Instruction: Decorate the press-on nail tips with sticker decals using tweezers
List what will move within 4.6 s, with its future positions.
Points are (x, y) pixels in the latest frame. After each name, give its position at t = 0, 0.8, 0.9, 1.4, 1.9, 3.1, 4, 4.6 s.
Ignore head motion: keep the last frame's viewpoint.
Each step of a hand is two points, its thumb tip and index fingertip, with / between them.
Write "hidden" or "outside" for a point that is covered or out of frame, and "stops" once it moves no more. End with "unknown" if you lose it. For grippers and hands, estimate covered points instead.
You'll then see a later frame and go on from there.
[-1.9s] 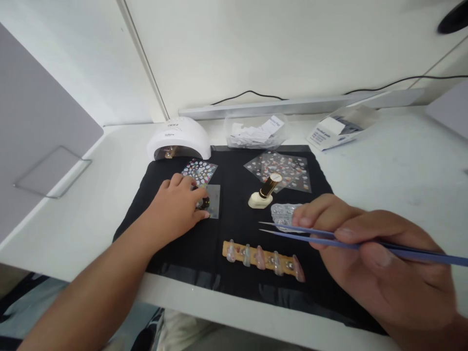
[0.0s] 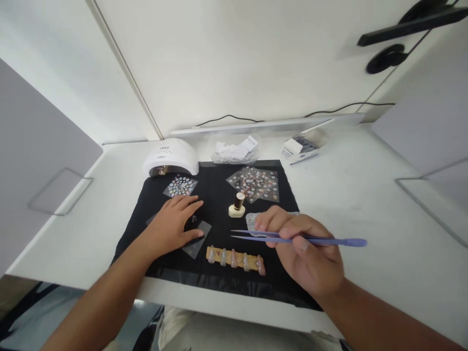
purple tweezers: (300, 239) (299, 245) (297, 245) (292, 241) (318, 257) (281, 265) (277, 279) (277, 273)
clear sticker sheet with small colorful decals: (193, 236) (189, 244) (188, 244) (184, 243) (188, 210) (222, 239) (222, 245) (222, 247)
left hand: (199, 229)/(203, 205) (191, 252)/(194, 239) (191, 249)/(198, 234) (193, 240)/(212, 221) (187, 188)/(183, 170) (220, 241)/(222, 224) (221, 248)/(226, 234) (220, 249)/(227, 242)
right hand: (296, 236)/(281, 241) (292, 240)/(279, 243) (290, 239)/(278, 243) (285, 236)/(274, 238) (315, 259)/(295, 258) (285, 277)/(257, 265) (277, 293)/(248, 273) (280, 280)/(250, 267)

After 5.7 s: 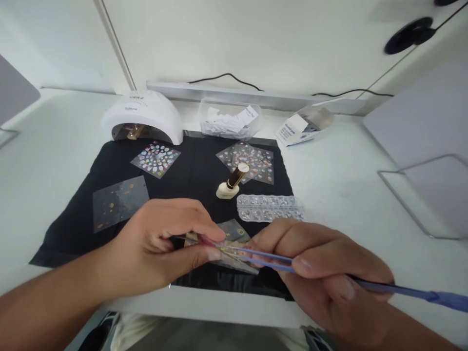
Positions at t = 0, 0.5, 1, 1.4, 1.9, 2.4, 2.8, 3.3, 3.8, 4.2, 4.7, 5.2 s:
purple tweezers: (344, 279) (346, 278) (346, 274) (331, 260) (338, 260) (317, 256) (335, 285) (285, 245) (262, 238) (255, 233) (252, 231) (251, 231)
clear sticker sheet with small colorful decals: (223, 244) (223, 246) (223, 245) (224, 250) (212, 226) (192, 185) stops
left hand: (219, 246)/(229, 248) (220, 248)/(228, 247) (217, 246)/(225, 243) (216, 247)/(223, 241) (201, 221)/(206, 210) (186, 172)/(185, 161) (174, 159)/(177, 146) (179, 227)/(183, 225) (186, 253)/(199, 226) (187, 244)/(193, 233) (188, 244)/(189, 237) (189, 242)/(189, 237)
right hand: (335, 286)/(295, 275) (338, 282)/(298, 268) (334, 273)/(303, 266) (322, 250)/(298, 252) (332, 249)/(308, 253) (294, 242)/(274, 247) (315, 266)/(286, 278) (270, 235)/(249, 241) (246, 233)/(226, 239) (243, 231)/(223, 236) (241, 230)/(222, 234) (238, 231)/(222, 233)

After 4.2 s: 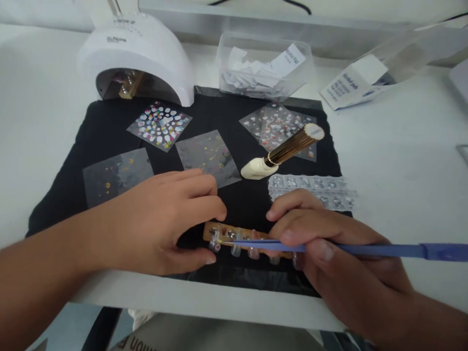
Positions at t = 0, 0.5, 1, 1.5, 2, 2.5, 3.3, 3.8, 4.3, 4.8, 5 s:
purple tweezers: (347, 250) (341, 246) (336, 243) (337, 243) (343, 244) (353, 247) (388, 236) (405, 231) (417, 227) (429, 231) (431, 231)
left hand: (210, 239)/(216, 226) (211, 239)/(212, 231) (211, 236)/(212, 230) (212, 236)/(213, 230) (200, 239)/(208, 254) (196, 232)/(206, 254) (204, 225)/(223, 247) (208, 229)/(223, 250) (202, 228)/(225, 252) (208, 227)/(232, 250) (207, 227)/(227, 253)
right hand: (311, 239)/(279, 245) (306, 236)/(276, 242) (299, 236)/(276, 240) (299, 236)/(275, 241) (302, 235)/(276, 241) (303, 235)/(278, 246) (355, 216)/(344, 227) (367, 208)/(359, 223) (373, 207)/(370, 217) (392, 205)/(379, 220) (393, 204)/(380, 222)

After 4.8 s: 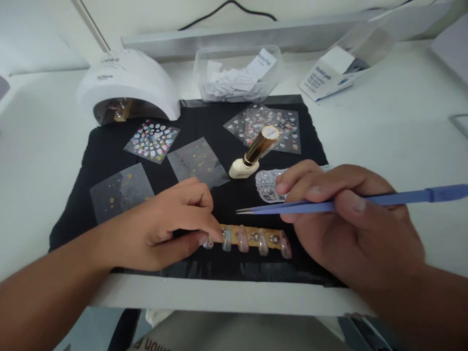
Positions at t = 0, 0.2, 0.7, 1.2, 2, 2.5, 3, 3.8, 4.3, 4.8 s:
purple tweezers: (355, 203) (356, 203) (356, 202) (355, 200) (371, 195) (384, 185) (383, 190) (369, 187) (356, 179) (354, 177)
left hand: (199, 226)/(220, 244) (198, 226)/(217, 247) (201, 224)/(219, 243) (196, 226)/(211, 247) (202, 223)/(219, 244) outside (115, 128)/(119, 119) (138, 172)/(138, 163) (139, 194)/(140, 152) (144, 183)/(145, 158)
right hand: (333, 186)/(317, 199) (334, 185)/(318, 201) (343, 182)/(319, 199) (344, 183)/(314, 197) (375, 174)/(342, 189) (385, 169)/(344, 183) (353, 171)/(336, 174) (346, 169)/(324, 171) (336, 161)/(313, 163) (339, 156)/(313, 164)

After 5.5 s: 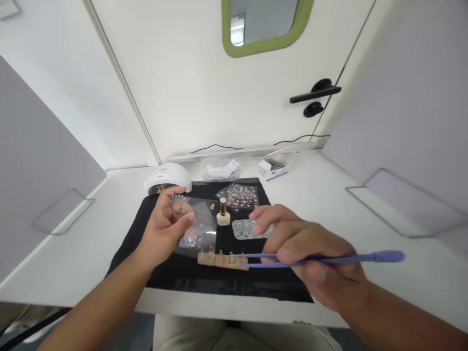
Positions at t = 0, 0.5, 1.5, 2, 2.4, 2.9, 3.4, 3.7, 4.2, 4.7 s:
purple tweezers: (316, 260) (278, 242) (261, 243) (259, 234) (257, 233) (259, 235) (256, 233) stops
clear sticker sheet with gold decals: (194, 227) (220, 229) (217, 239) (220, 240) (219, 240) (218, 242) (219, 246) stops
left hand: (195, 213)/(186, 194) (213, 227)/(215, 220) (222, 247)/(230, 233) (221, 248)/(227, 236) (219, 246)/(225, 233) (219, 246)/(223, 238) (222, 251)/(224, 246) (222, 250)/(225, 244) (221, 250)/(230, 242) (222, 251)/(228, 247)
right hand: (308, 266)/(275, 265) (276, 248)/(256, 241) (264, 257)/(240, 241) (263, 239)/(246, 234) (266, 239)/(245, 234) (265, 240)/(246, 235) (264, 239)/(244, 235) (263, 240)/(243, 236) (262, 237)/(243, 237) (263, 232)/(244, 236)

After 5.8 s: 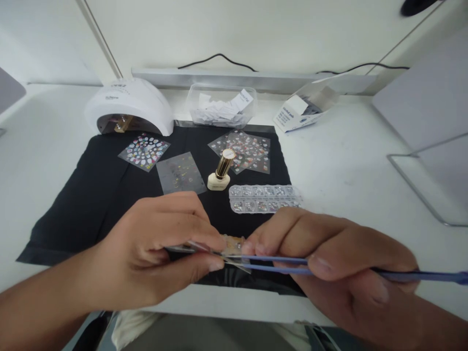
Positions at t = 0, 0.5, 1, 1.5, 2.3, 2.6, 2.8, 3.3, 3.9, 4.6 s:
purple tweezers: hidden (346, 268) (347, 258) (320, 236) (320, 265) (263, 227) (242, 208) (228, 196) (221, 195) (221, 195)
clear sticker sheet with gold decals: (216, 253) (215, 251) (216, 249) (215, 244) (150, 184) (158, 184) stops
left hand: (219, 257)/(239, 258) (221, 255)/(234, 254) (221, 252)/(227, 247) (220, 248)/(226, 248) (149, 164)/(146, 160) (148, 164)/(147, 147) (152, 202)/(158, 187) (176, 242)/(178, 233) (173, 241)/(173, 232) (164, 239)/(166, 247)

